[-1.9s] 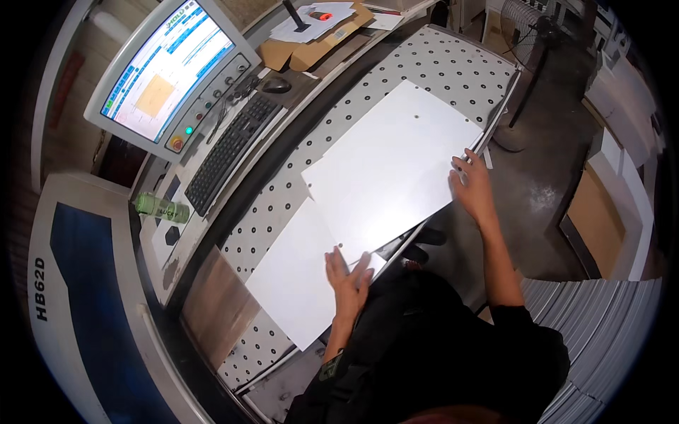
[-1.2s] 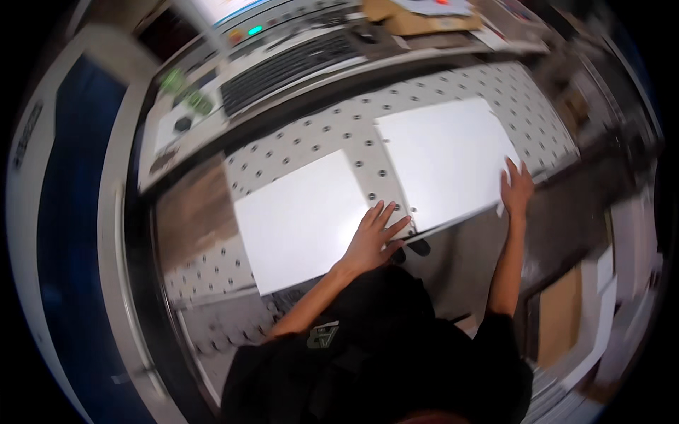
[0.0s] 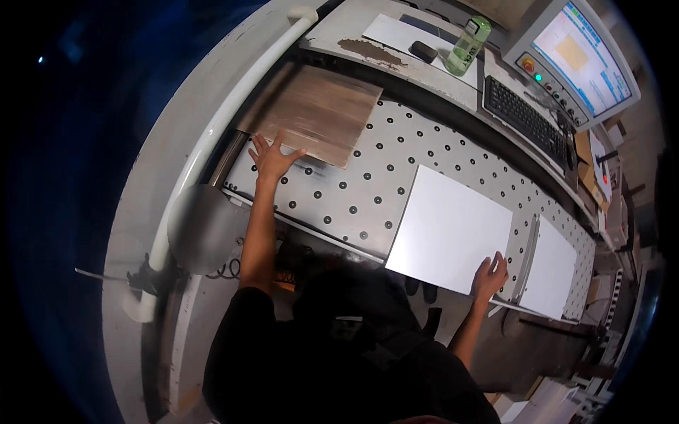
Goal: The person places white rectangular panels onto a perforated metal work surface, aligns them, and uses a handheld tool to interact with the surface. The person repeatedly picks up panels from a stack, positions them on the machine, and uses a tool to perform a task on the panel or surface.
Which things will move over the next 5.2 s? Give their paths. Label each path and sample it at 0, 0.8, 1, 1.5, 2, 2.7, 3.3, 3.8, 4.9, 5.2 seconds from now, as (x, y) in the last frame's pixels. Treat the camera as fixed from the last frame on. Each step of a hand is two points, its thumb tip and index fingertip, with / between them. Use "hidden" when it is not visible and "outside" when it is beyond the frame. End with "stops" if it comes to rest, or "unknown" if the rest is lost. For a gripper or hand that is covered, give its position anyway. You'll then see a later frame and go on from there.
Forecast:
plain white panel: (454, 231) (435, 209) (436, 204) (430, 195) (321, 141) (288, 97) (279, 96) (276, 91) (260, 93) (263, 99)
left hand: (306, 154)/(279, 131) (352, 200)/(345, 176) (385, 223)/(374, 195) (377, 213)/(367, 184) (348, 174)/(333, 148) (303, 114)/(294, 96) (278, 107)/(273, 91) (272, 122)/(244, 119) (267, 130)/(239, 126) unknown
right hand: (488, 260)/(499, 254) (476, 229)/(486, 219) (476, 220)/(486, 210) (467, 216)/(475, 208) (405, 205)/(406, 193) (407, 204)/(406, 197) (403, 207)/(405, 196) (356, 194)/(365, 166) (285, 157)/(295, 129) (285, 157)/(295, 128)

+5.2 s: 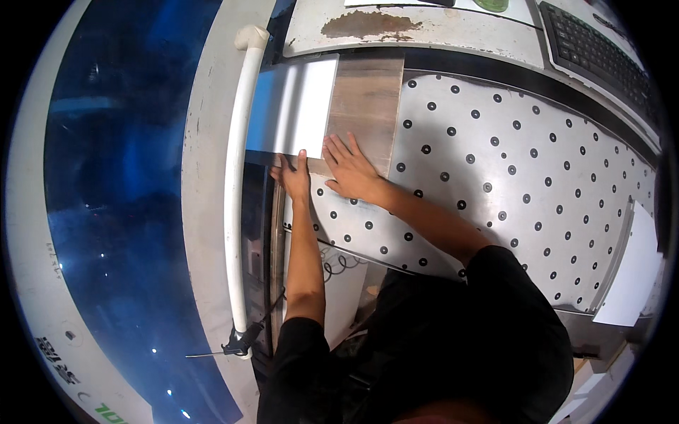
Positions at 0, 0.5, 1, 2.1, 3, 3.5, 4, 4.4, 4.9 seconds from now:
plain white panel: (291, 112) (300, 123) (322, 132) (323, 135) (321, 127) (326, 135) hidden hidden hidden
right hand: (329, 182)/(327, 146) (331, 176)/(328, 143) (332, 174)/(328, 142) (333, 174)/(329, 142) (334, 174)/(329, 142) (334, 172)/(328, 141) (353, 195)/(342, 171) (395, 256)/(387, 235) (403, 261)/(390, 240)

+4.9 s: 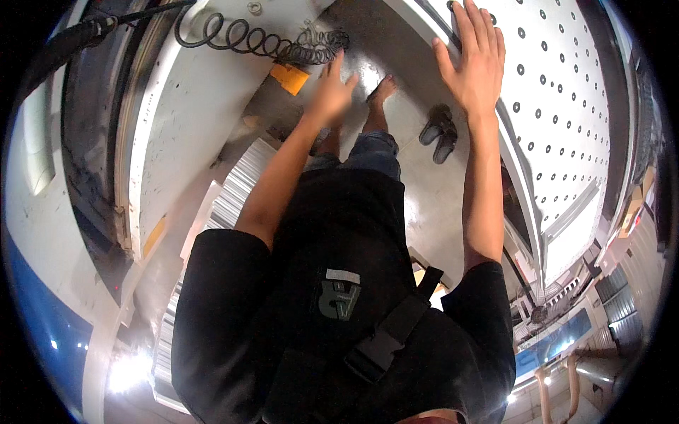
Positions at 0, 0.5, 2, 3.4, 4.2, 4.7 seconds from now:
left hand: (361, 76)/(340, 53) (360, 145)/(351, 139) (368, 158)/(353, 155) (331, 170)/(327, 172) (324, 155)/(325, 167) (339, 175)/(338, 169)
right hand: (448, 45)/(461, 7) (443, 39)/(454, 10) (383, 154)/(370, 163) (340, 168)/(344, 165) (351, 157)/(357, 165) (348, 160)/(353, 174)

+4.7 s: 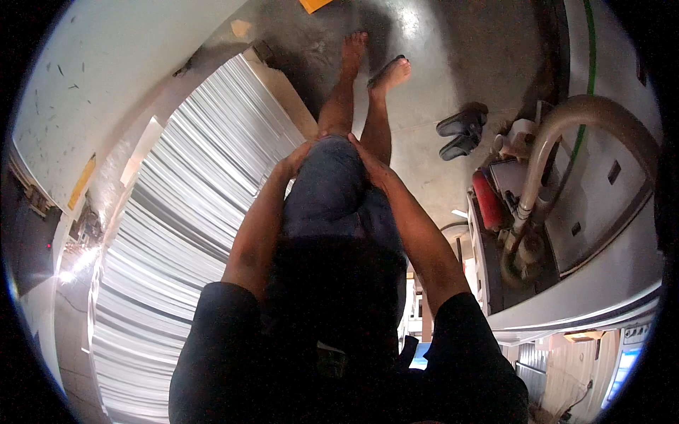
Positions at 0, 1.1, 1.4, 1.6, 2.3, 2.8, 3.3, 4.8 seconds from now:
left hand: (328, 151)/(330, 135) (317, 140)/(324, 139) (315, 149)/(324, 151) (316, 152)/(322, 158) (374, 167)/(367, 160) (380, 181)/(376, 171) (374, 189)/(371, 181) (355, 167)/(354, 168)
right hand: (349, 136)/(347, 146) (359, 146)/(353, 140) (360, 160)/(350, 157) (359, 170)/(351, 174) (405, 170)/(401, 165) (399, 166)/(397, 179) (391, 170)/(394, 165) (393, 190)/(381, 187)

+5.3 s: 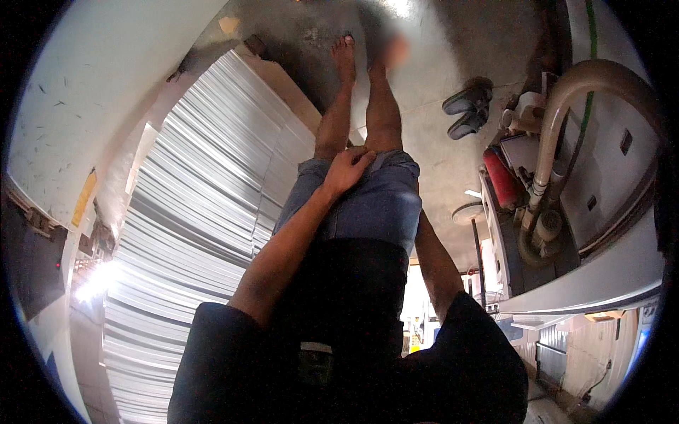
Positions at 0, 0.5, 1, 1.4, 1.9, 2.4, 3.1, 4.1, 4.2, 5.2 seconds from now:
left hand: (369, 154)/(367, 156) (373, 180)/(372, 174) (373, 176)/(368, 167) (367, 176)/(366, 172) (359, 143)/(354, 125) (272, 134)/(275, 121) (252, 318)/(239, 313) (351, 392)/(347, 391) (352, 391)/(349, 390) (349, 385)/(349, 385)
right hand: (406, 174)/(397, 170) (405, 161)/(402, 157) (406, 166)/(405, 166) (410, 168)/(406, 175) (464, 184)/(454, 180) (491, 116)/(483, 124) (406, 26)/(402, 29) outside outside (264, 408)/(261, 408)

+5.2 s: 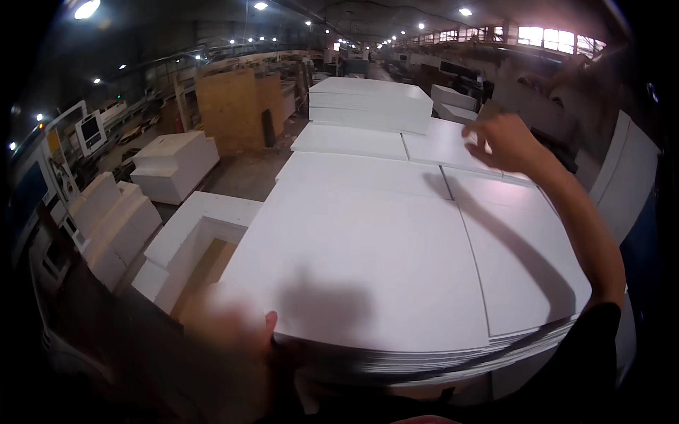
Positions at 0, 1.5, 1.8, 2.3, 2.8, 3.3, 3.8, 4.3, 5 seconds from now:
small bunch of white panels: (369, 90) (369, 90) (363, 90) (366, 91) (368, 91) (366, 93) (369, 99) (366, 98) (406, 125)
left hand: (299, 338)/(272, 314) (293, 351)/(282, 347) (291, 352)/(279, 341) (300, 343)/(280, 333) (274, 355)/(259, 341) (289, 345)/(281, 338) (291, 356)/(272, 350) (281, 356)/(267, 343) (274, 342)/(263, 318)
right hand: (473, 149)/(470, 137) (401, 115)/(416, 98) (407, 113)/(419, 96) (411, 109)/(420, 97) (417, 103)/(426, 101) (423, 97)/(427, 106) (417, 106)/(418, 119) (414, 98)/(410, 105) (472, 137)/(466, 142)

